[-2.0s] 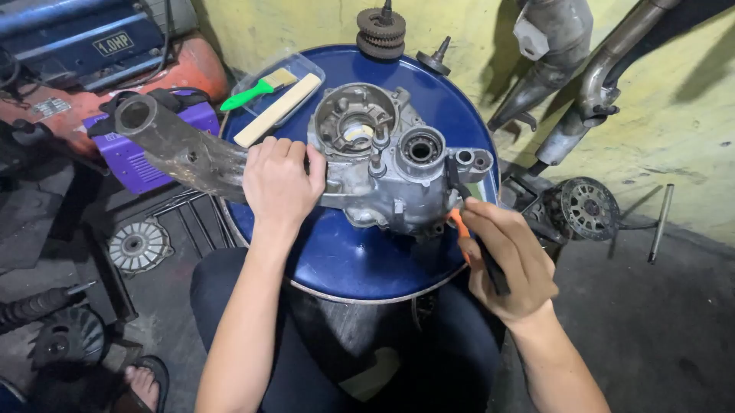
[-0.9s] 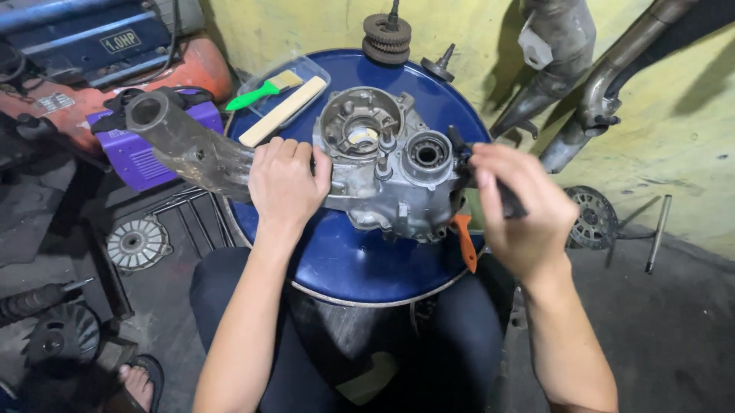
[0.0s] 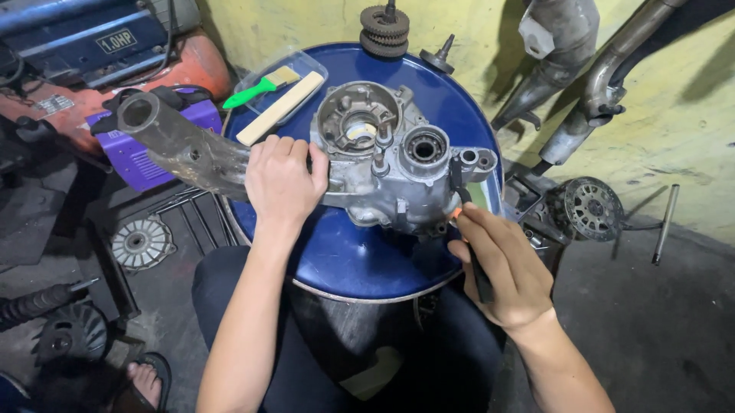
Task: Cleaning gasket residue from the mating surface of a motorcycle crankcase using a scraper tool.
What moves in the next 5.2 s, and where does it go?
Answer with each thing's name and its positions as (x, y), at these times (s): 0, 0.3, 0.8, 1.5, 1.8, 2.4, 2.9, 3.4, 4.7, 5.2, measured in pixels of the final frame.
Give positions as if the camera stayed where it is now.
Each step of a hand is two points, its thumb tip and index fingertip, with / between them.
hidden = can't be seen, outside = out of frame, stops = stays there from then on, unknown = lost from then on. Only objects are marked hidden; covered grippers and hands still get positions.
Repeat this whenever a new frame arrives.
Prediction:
black wire brush: (469, 211) (482, 221) (464, 190) (463, 191) (466, 212) (471, 232) (458, 176) (466, 167) (462, 191) (472, 172)
right hand: (449, 244)/(454, 220) (468, 248)/(468, 235) (452, 209)/(453, 200) (451, 221)/(452, 204) (453, 241)/(455, 225) (463, 265)/(467, 245) (446, 198)/(447, 183) (463, 180)/(460, 166) (453, 211)/(451, 201) (473, 180)/(465, 168)

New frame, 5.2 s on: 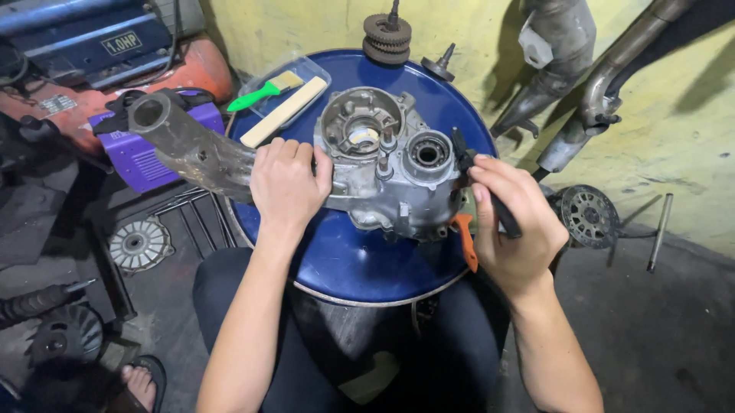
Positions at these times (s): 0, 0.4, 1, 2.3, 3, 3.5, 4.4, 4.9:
black wire brush: (478, 174) (463, 182) (460, 208) (469, 216) (489, 194) (512, 184) (514, 198) (518, 197)
right hand: (479, 182)/(470, 170) (450, 201)/(448, 188) (444, 226)/(444, 215) (455, 239)/(453, 226) (493, 234)/(491, 200) (525, 199)/(532, 188) (525, 202)/(521, 203) (528, 202)/(526, 204)

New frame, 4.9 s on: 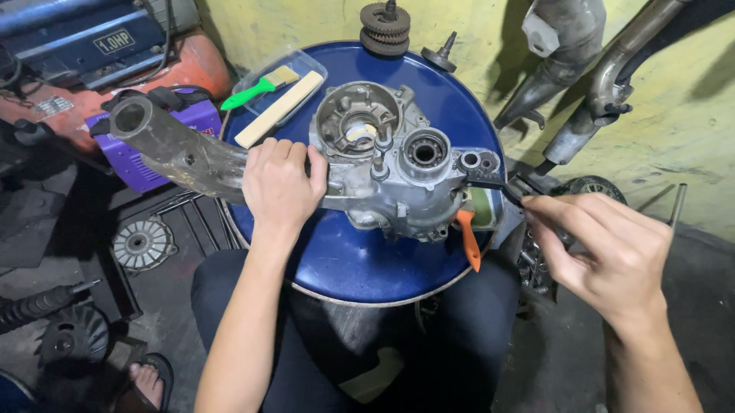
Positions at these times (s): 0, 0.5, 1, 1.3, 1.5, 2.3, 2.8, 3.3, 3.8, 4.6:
black wire brush: (519, 200) (501, 200) (477, 203) (502, 194) (517, 194) (494, 196) (477, 204) (510, 194) (524, 193) (495, 195)
right hand: (529, 205)/(528, 208) (512, 201)/(510, 201) (488, 205)/(486, 203) (509, 199)/(510, 196) (525, 197)/(527, 196) (503, 196)/(502, 196) (491, 208)/(485, 209) (519, 200)/(516, 194) (531, 194)/(534, 197) (504, 193)/(500, 194)

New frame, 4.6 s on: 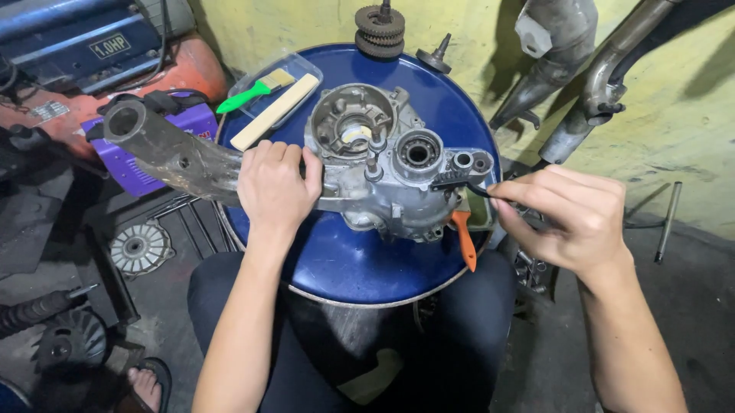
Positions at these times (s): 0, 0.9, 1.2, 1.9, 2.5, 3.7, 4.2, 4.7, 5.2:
black wire brush: (487, 194) (500, 192) (515, 193) (498, 191) (469, 203) (514, 194) (482, 190) (450, 200) (476, 198)
right hand: (496, 192)/(492, 193) (507, 192)/(507, 192) (520, 191)/(520, 191) (507, 187)/(506, 190) (475, 201)/(474, 201) (522, 194)/(523, 195) (487, 189)/(487, 189) (459, 199)/(452, 202) (483, 198)/(484, 194)

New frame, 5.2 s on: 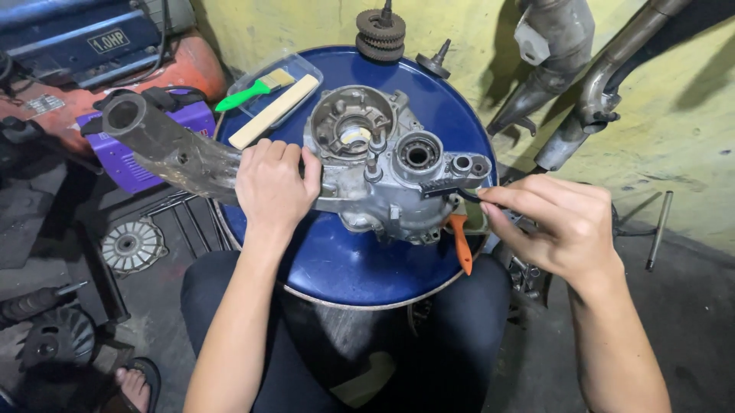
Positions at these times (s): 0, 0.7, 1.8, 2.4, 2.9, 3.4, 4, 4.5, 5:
black wire brush: (477, 200) (500, 192) (457, 200) (490, 194) (508, 196) (518, 194) (502, 194) (484, 194) (467, 201)
right hand: (483, 200)/(484, 196) (507, 192)/(507, 192) (463, 201)/(460, 197) (496, 195)/(496, 194) (515, 194)/(514, 192) (529, 191)/(528, 194) (508, 192)/(509, 192) (489, 193)/(489, 193) (473, 199)/(469, 202)

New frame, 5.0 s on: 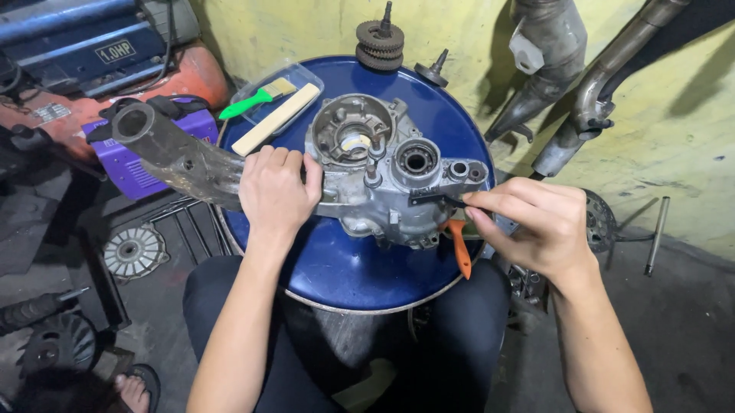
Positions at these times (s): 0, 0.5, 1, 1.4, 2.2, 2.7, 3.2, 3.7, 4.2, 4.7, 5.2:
black wire brush: (463, 204) (458, 203) (500, 198) (512, 197) (482, 198) (460, 202) (431, 204) (474, 200) (483, 197) (460, 203) (436, 206)
right hand: (469, 203)/(465, 205) (468, 203)/(463, 205) (505, 200)/(506, 197) (520, 196)/(520, 196) (486, 198)/(487, 197) (466, 200)/(462, 203) (438, 202)/(437, 204) (477, 203)/(477, 200) (487, 201)/(487, 197) (467, 201)/(465, 202) (445, 209)/(441, 209)

